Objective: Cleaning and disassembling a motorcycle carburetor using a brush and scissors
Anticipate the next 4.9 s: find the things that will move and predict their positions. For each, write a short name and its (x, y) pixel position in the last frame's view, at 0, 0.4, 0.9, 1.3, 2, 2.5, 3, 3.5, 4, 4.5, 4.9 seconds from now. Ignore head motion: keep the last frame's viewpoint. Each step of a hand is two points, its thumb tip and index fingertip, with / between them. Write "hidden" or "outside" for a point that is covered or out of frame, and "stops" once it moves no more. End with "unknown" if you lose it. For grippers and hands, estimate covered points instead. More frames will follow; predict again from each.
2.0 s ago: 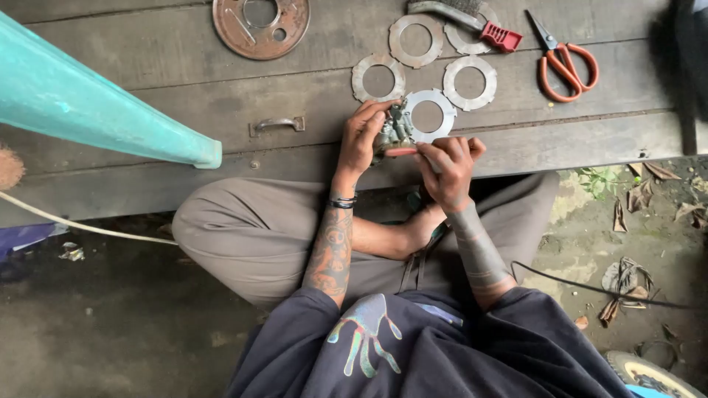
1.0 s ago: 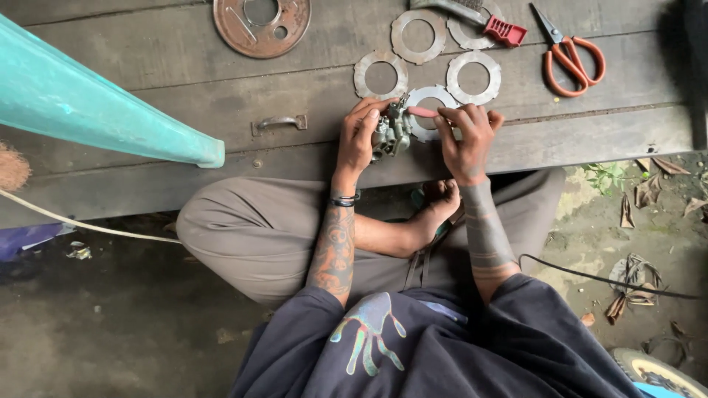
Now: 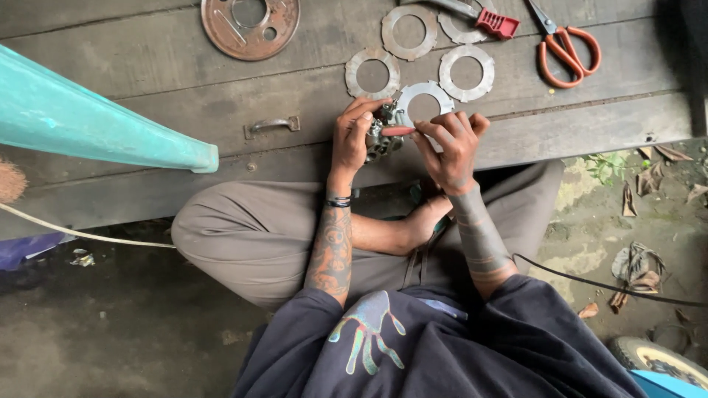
grey metal carburetor: (385, 129) (383, 131) (384, 131) (386, 127) (386, 132) (386, 134) (388, 128) (392, 131) (386, 128) (381, 120) (381, 115)
small pink-red brush: (406, 130) (417, 115) (411, 118) (420, 110) (411, 111) (406, 116) (423, 111) (428, 110) (411, 135) (419, 134) (408, 135)
left hand: (369, 111)/(392, 97) (366, 111)/(389, 98) (367, 113)/(390, 100) (367, 111)/(392, 99) (368, 114)/(392, 101) (370, 115)/(392, 102) (371, 110)/(394, 100) (373, 104)/(393, 113) (362, 103)/(384, 113) (358, 96)/(371, 109) (354, 95)/(367, 106)
right hand: (408, 128)/(413, 122) (420, 116)/(425, 111) (412, 118)/(418, 113) (422, 109)/(427, 105) (412, 112)/(418, 107) (408, 114)/(414, 111) (426, 112)/(432, 108) (430, 113)/(437, 111) (413, 136)/(417, 130) (423, 135)/(430, 130) (412, 137)/(416, 131)

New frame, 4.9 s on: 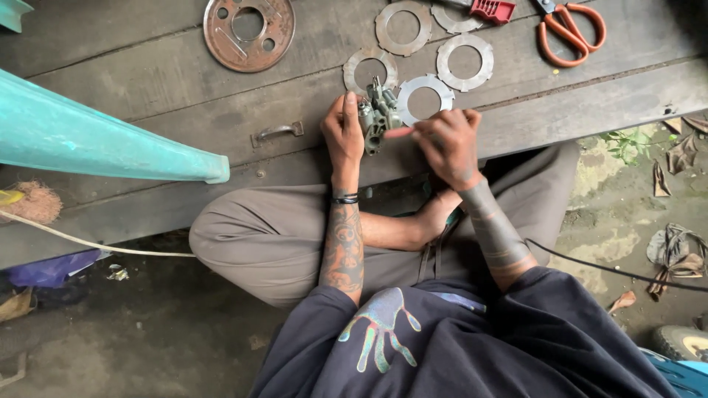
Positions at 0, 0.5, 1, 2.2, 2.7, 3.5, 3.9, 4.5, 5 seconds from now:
small pink-red brush: (405, 132) (387, 152) (395, 143) (401, 134) (392, 142) (412, 116) (387, 144) stops
left hand: (349, 97)/(364, 106) (340, 99)/(360, 104) (349, 105)/(370, 105) (349, 102)/(366, 107) (350, 102)/(368, 109) (353, 108)/(373, 112) (357, 107)/(375, 115) (358, 109)/(378, 121) (353, 105)/(375, 110)
right hand: (410, 133)/(413, 127) (392, 149)/(397, 142) (399, 144)/(404, 136) (406, 136)/(414, 134) (397, 144)/(404, 140) (421, 117)/(421, 112) (400, 136)/(405, 132) (404, 139)/(407, 133) (394, 145)/(397, 140)

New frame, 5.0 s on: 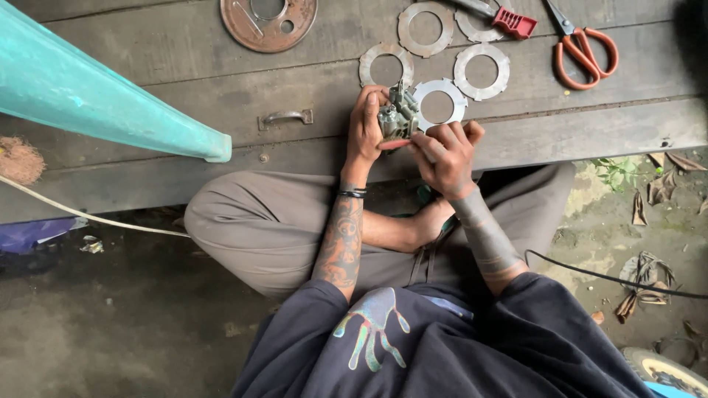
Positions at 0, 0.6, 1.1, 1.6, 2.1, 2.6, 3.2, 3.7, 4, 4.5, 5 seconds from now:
grey metal carburetor: (398, 114) (394, 115) (398, 117) (399, 116) (398, 119) (401, 131) (409, 134) (412, 130) (412, 125) (399, 127) (402, 126)
small pink-red brush: (400, 143) (418, 114) (412, 117) (412, 128) (423, 119) (436, 119) (440, 126) (442, 117) (439, 120) (429, 129) (428, 132)
left hand: (371, 96)/(390, 104) (367, 92)/(388, 95) (372, 95)/(390, 96) (378, 97)/(393, 99) (380, 98)/(394, 114) (387, 105)/(397, 125) (408, 119)/(405, 123) (406, 116)/(409, 116) (427, 132)/(410, 118) (401, 120)/(396, 108) (406, 119)/(401, 111)
right hand: (409, 141)/(412, 137) (427, 112)/(430, 110) (422, 114)/(424, 114) (422, 128)/(425, 124) (431, 117)/(434, 114) (439, 117)/(444, 116) (445, 118)/(452, 122) (451, 107)/(455, 116) (449, 107)/(453, 118) (438, 116)/(444, 121) (439, 110)/(445, 126)

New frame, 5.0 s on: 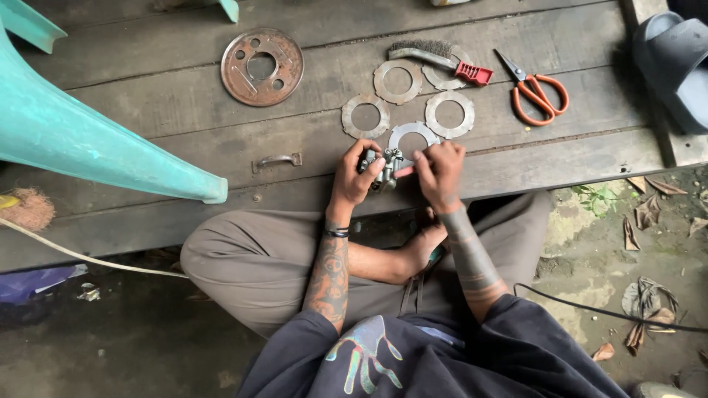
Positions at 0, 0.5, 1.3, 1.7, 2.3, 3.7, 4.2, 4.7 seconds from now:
grey metal carburetor: (382, 167) (385, 166) (390, 164) (383, 168) (386, 170) (379, 178) (375, 177) (368, 176)
small pink-red brush: (406, 171) (400, 183) (407, 177) (405, 170) (417, 176) (411, 204) (421, 194) (402, 193)
left hand: (384, 160)/(381, 154) (387, 160)/(384, 153) (392, 162)/(390, 154) (387, 162)/(385, 156) (386, 165)/(385, 158) (367, 158)/(383, 156) (364, 155)/(382, 153) (345, 151)/(373, 149)
right hand: (414, 152)/(421, 165) (408, 159)/(422, 179) (414, 149)/(429, 174) (412, 145)/(427, 167) (418, 149)/(421, 137) (404, 173)/(391, 165) (396, 172)/(393, 156) (393, 169)/(384, 159)

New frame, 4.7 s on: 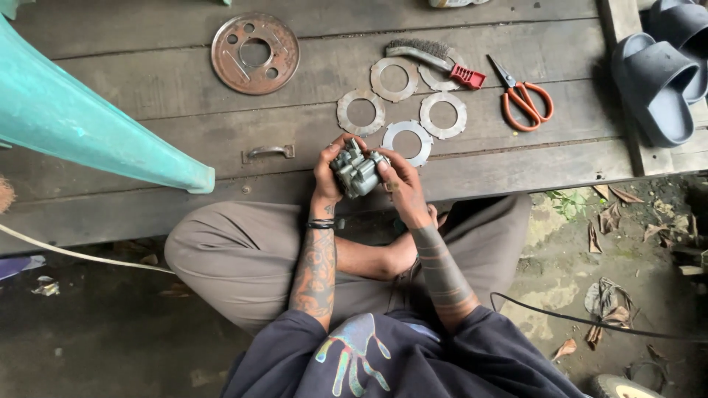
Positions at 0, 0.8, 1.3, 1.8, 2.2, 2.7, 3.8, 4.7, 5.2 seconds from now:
grey metal carburetor: (357, 170) (340, 187) (368, 166) (385, 159) (374, 161) (367, 157) stops
small pink-red brush: (391, 188) (365, 231) (406, 184) (421, 178) (406, 178) (390, 208) (379, 212) stops
left hand: (334, 144)/(362, 144) (326, 154)/(363, 145) (342, 136)/(371, 135) (384, 157)/(369, 122) (368, 151)/(369, 126) (353, 148)/(363, 126) (354, 151)/(367, 122) (363, 159)/(370, 122) (358, 161)/(362, 120)
right hand: (383, 164)/(374, 154) (349, 208)/(353, 183) (395, 159)/(388, 150) (415, 149)/(409, 141) (396, 153)/(388, 144) (383, 177)/(389, 165) (383, 177)/(384, 168) (383, 176)/(389, 180) (383, 184)/(384, 175)

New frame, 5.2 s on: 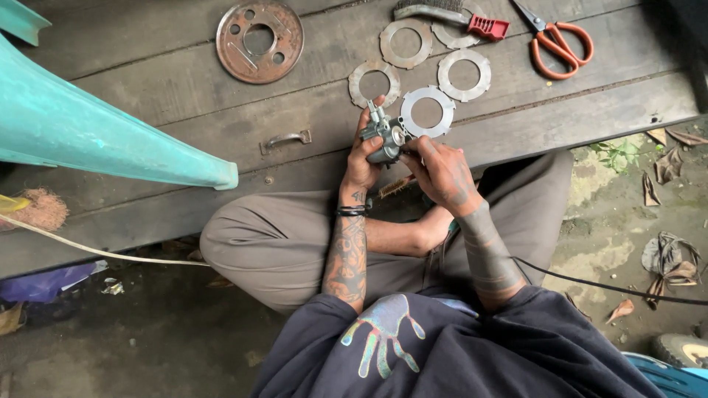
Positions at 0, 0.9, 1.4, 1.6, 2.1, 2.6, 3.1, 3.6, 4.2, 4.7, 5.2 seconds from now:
grey metal carburetor: (384, 136) (364, 135) (370, 128) (369, 131) (367, 139) (365, 134) (362, 132) stops
small pink-red brush: (398, 185) (466, 103) stops
orange-handled scissors: (553, 41) (547, 42) (563, 82) (510, 141) (486, 196) (488, 176) (473, 149) (471, 134) (437, 140) (431, 137) (423, 123)
left hand: (377, 136)/(379, 91) (353, 140)/(372, 92) (359, 137)/(360, 91) (358, 143)/(356, 92) (359, 158)/(354, 91) (357, 149)/(351, 93) (356, 146)/(342, 93) (354, 143)/(343, 93) (348, 142)/(340, 90) stops
right hand: (405, 158)/(406, 148) (529, 63)/(551, 35) (564, 107)/(569, 73) (515, 199)/(510, 142) (505, 202)/(500, 193) (504, 179)/(515, 162) (477, 148)/(491, 131) (476, 132)/(498, 121) (473, 157)/(474, 132) (450, 161)/(450, 130) (431, 133)/(424, 127)

